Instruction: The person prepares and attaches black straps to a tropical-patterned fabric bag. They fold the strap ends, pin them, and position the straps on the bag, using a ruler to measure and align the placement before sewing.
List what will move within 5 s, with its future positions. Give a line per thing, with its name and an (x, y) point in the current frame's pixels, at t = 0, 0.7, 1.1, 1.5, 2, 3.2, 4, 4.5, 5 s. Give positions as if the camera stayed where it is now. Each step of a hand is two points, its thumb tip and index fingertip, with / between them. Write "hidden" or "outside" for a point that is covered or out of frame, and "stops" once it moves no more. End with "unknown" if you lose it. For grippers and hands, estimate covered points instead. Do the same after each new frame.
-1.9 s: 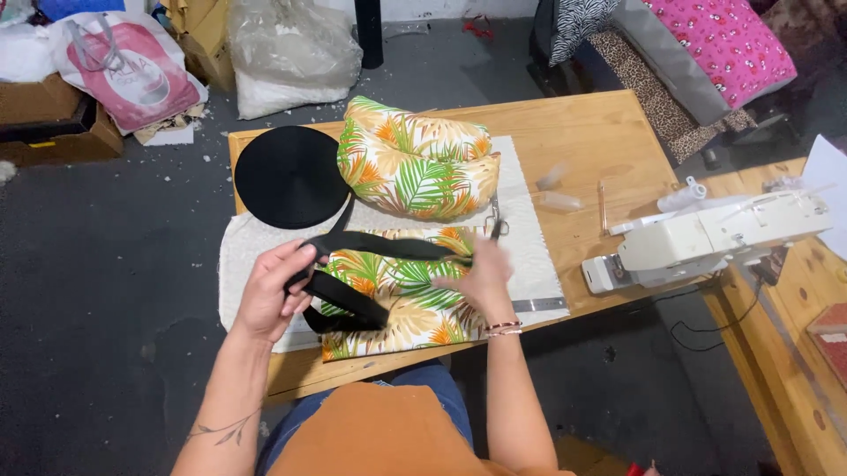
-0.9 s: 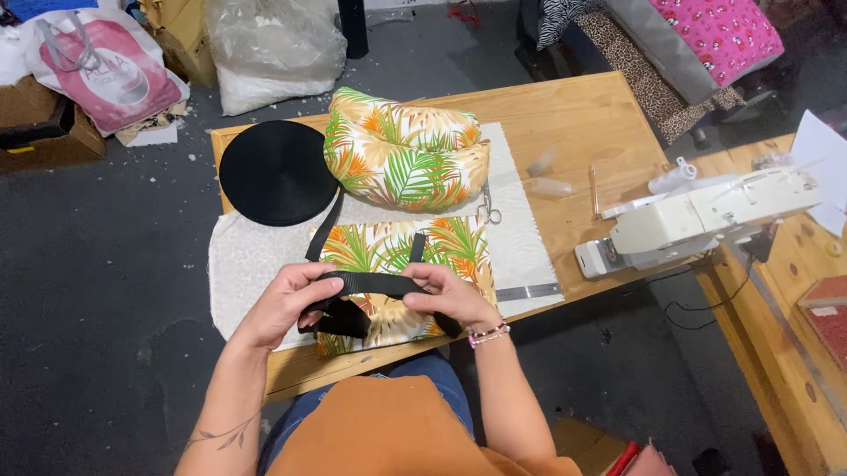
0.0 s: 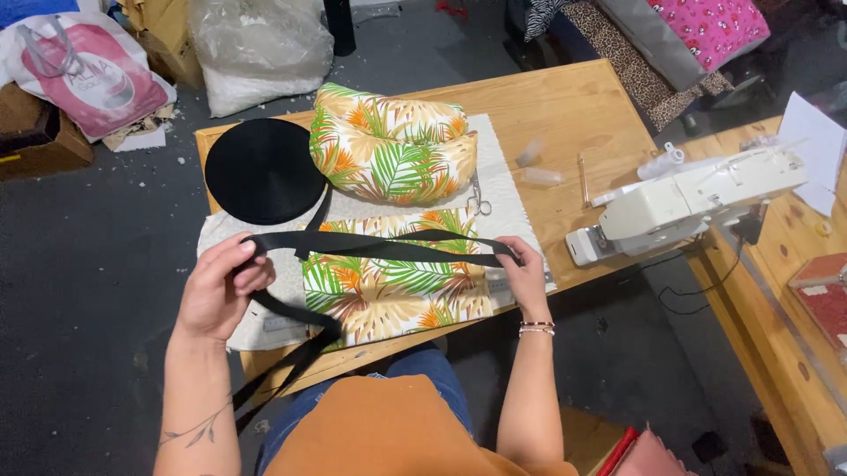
black webbing strap: (331, 243) (405, 297) (505, 284) (579, 255) (578, 291) (520, 313) (589, 304) (523, 249) (429, 252)
black webbing strap: (371, 247) (424, 291) (532, 288) (619, 268) (619, 304) (557, 327) (638, 324) (554, 243) (447, 237)
left hand: (251, 245)/(262, 260) (392, 268)/(399, 279) (534, 290)/(525, 304) (620, 277)/(617, 281) (635, 337)/(646, 328) (528, 298)/(528, 271) (564, 361)/(560, 355) (456, 362)/(449, 371) (365, 300)/(361, 296)
right hand: (499, 252)/(493, 237) (453, 280)/(459, 236) (491, 287)/(477, 262) (512, 318)/(507, 318) (558, 291)/(556, 270) (525, 349)/(514, 350) (679, 208)/(633, 194) (651, 94)/(637, 88) (523, 196)/(525, 195)

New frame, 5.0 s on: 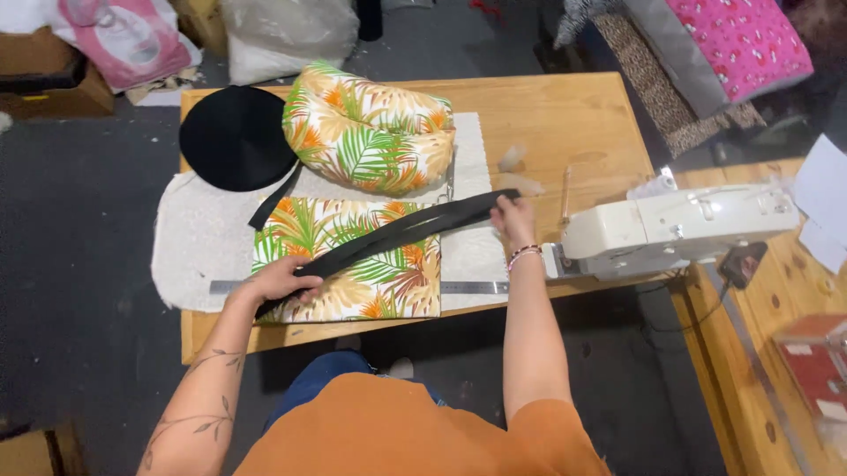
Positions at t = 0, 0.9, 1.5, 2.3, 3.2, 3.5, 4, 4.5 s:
black webbing strap: (390, 238) (363, 239) (396, 230) (463, 236) (337, 287) (364, 229) (362, 213) (362, 258)
black webbing strap: (404, 225) (367, 204) (426, 193) (374, 146) stops
left hand: (313, 274)/(312, 270) (273, 275)/(276, 264) (297, 249)/(308, 238) (450, 265)/(457, 235) (349, 229)/(354, 245) (320, 218)/(328, 195) (347, 233)/(366, 215) (293, 265)/(284, 293)
right hand: (499, 197)/(503, 198) (305, 277)/(304, 268) (360, 261)/(356, 255) (475, 234)/(471, 235) (365, 268)/(363, 275) (424, 261)/(426, 262) (408, 242)/(401, 233) (464, 214)/(456, 211)

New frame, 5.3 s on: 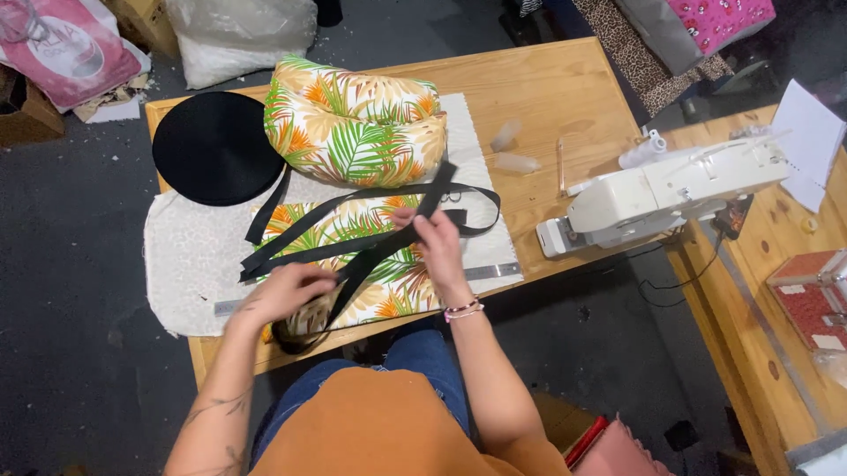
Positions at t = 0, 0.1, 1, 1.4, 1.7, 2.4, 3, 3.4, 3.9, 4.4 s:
black webbing strap: (371, 258) (371, 261) (390, 271) (369, 280) (387, 234) (381, 231) (372, 225) (382, 219) (425, 204) (444, 181)
left hand: (336, 285)/(340, 280) (361, 262)/(373, 260) (321, 205)/(352, 233) (340, 211)/(353, 205) (350, 211)/(322, 181) (368, 211)/(365, 196) (387, 242)/(374, 224) (396, 238)/(385, 226) (430, 214)/(417, 206) (458, 193)/(446, 195)
right hand: (416, 216)/(406, 209) (397, 223)/(387, 218) (407, 236)/(397, 233) (388, 256)/(374, 243) (402, 249)/(388, 260) (403, 249)/(397, 244) (397, 243)/(390, 239) (406, 236)/(399, 237) (498, 159)/(499, 156) (507, 136)/(513, 119)

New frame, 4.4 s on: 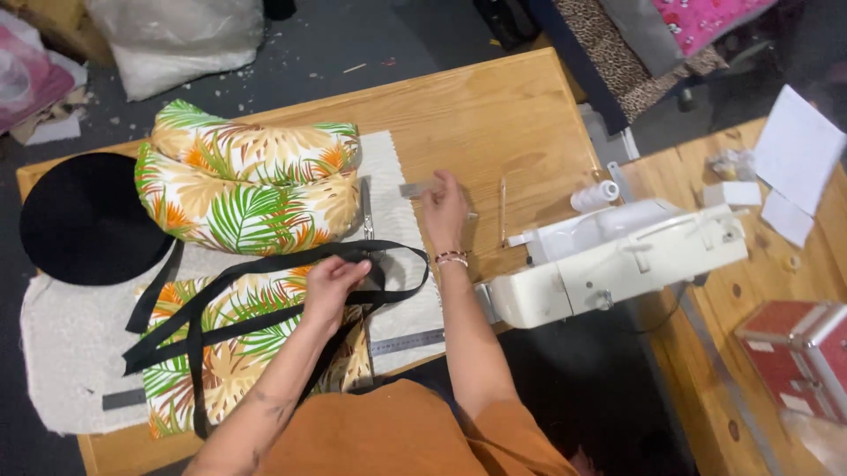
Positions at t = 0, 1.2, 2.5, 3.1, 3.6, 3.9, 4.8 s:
black webbing strap: (352, 251) (414, 148) (423, 154) (373, 184) (368, 209) (366, 215) (380, 216)
small clear plastic pin case: (421, 189) (425, 156) (434, 141) stops
left hand: (367, 266)/(356, 265) (415, 155)/(407, 159) (420, 164)/(409, 165) (378, 201)/(367, 195) (390, 219)/(376, 209) (390, 222)/(376, 211) (382, 227)/(372, 219)
right hand: (427, 193)/(436, 173) (444, 166)/(449, 156) (454, 149)/(455, 144) (401, 193)/(393, 188) (396, 215)/(387, 209) (389, 220)/(380, 211) (402, 207)/(401, 202)

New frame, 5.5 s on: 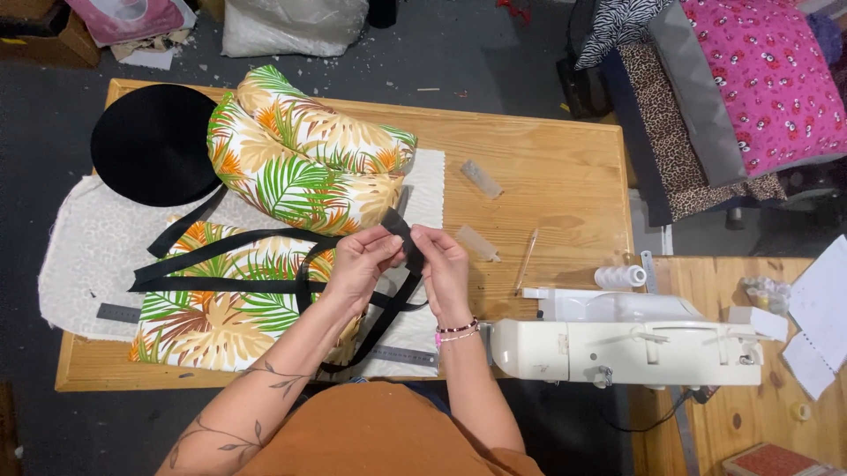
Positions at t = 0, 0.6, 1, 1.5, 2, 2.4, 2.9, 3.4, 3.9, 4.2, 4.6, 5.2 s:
black webbing strap: (405, 241) (357, 253) (302, 309) (310, 306) (332, 344) stops
black webbing strap: (241, 241) (241, 241) (363, 244) (394, 247) (387, 280) (418, 264) (456, 268) (375, 265) (370, 255) (383, 260) (372, 250) (383, 239)
left hand: (399, 241)/(395, 232) (353, 253)/(345, 233) (229, 296)/(231, 279) (193, 277)/(173, 248) (373, 312)/(373, 308) (289, 295)/(269, 315) (299, 292)/(299, 310) (313, 262)/(334, 272) (354, 231)/(373, 242) (371, 279)/(376, 258) (349, 251)/(345, 248) (374, 255)/(375, 235)
right hand: (419, 232)/(419, 226) (354, 278)/(358, 238) (351, 266)/(350, 257) (435, 285)/(446, 279) (377, 282)/(392, 272) (523, 266)/(540, 262) (616, 271)/(636, 267) (392, 287)/(413, 258) (346, 291)/(381, 283) (373, 276)/(393, 275) (378, 295)/(368, 259) (393, 268)/(400, 298)

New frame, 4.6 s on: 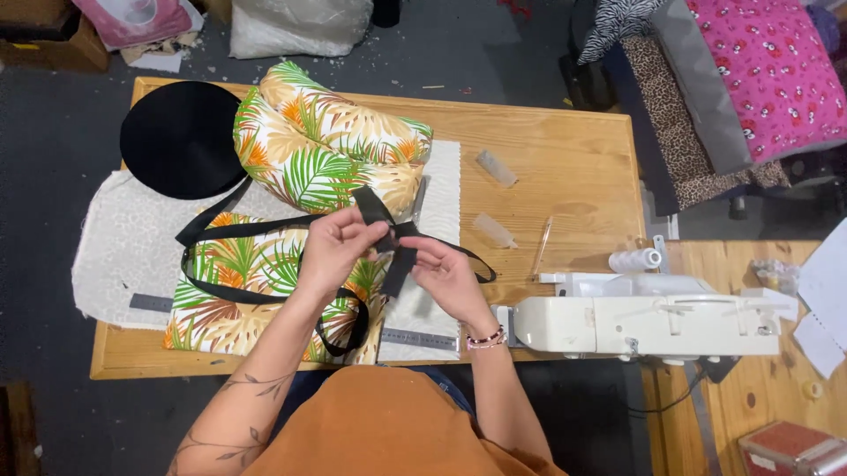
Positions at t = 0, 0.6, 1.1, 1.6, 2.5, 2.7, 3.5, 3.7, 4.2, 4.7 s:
black webbing strap: (394, 235) (412, 225) (412, 226) (412, 224) (414, 230) (410, 224) (403, 219) (402, 219) (404, 215) (400, 212)
left hand: (380, 231)/(375, 229) (402, 237)/(401, 217) (403, 242)/(398, 225) (417, 238)/(411, 224) (405, 232)/(397, 226) (403, 223)/(396, 219) (401, 226)/(390, 220) (399, 228)/(391, 222) (404, 227)/(396, 221) (407, 227)/(400, 221)
right hand: (411, 272)/(401, 237) (423, 246)/(431, 274) (426, 244)/(431, 270) (426, 236)/(428, 223) (499, 212)/(502, 215) (498, 204)/(502, 208) (427, 220)/(437, 218) (426, 219)/(433, 222) (426, 211)/(439, 222) (415, 220)/(430, 248)

